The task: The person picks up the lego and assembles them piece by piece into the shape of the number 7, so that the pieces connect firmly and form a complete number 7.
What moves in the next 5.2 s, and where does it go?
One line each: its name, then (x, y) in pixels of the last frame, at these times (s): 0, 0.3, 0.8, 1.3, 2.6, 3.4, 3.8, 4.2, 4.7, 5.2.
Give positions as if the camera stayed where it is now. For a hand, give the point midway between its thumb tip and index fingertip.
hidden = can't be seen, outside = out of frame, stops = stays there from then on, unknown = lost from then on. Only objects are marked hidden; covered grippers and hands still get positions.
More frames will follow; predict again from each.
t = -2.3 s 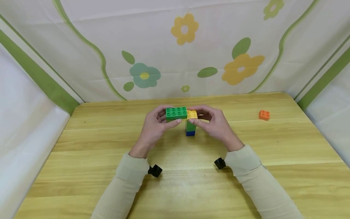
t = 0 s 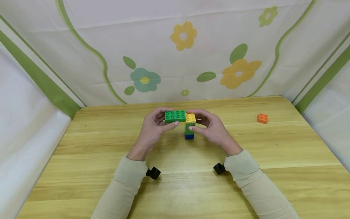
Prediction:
right hand: (188, 121) (188, 121) (203, 115) (241, 108) (266, 117) (265, 118) (264, 119) (264, 120) (264, 119) (261, 117)

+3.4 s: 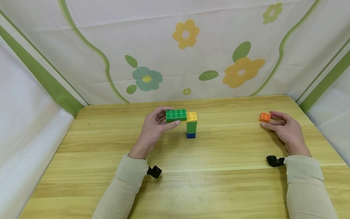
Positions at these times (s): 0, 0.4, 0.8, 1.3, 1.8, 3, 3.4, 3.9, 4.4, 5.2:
small orange lego brick: (265, 117) (264, 118) (264, 118) (264, 118) (261, 116) (234, 108) (222, 107) (206, 106) (194, 109) (190, 112)
right hand: (268, 117) (268, 118) (267, 119) (267, 118) (264, 116) (238, 108) (226, 108) (209, 107) (198, 110) (193, 113)

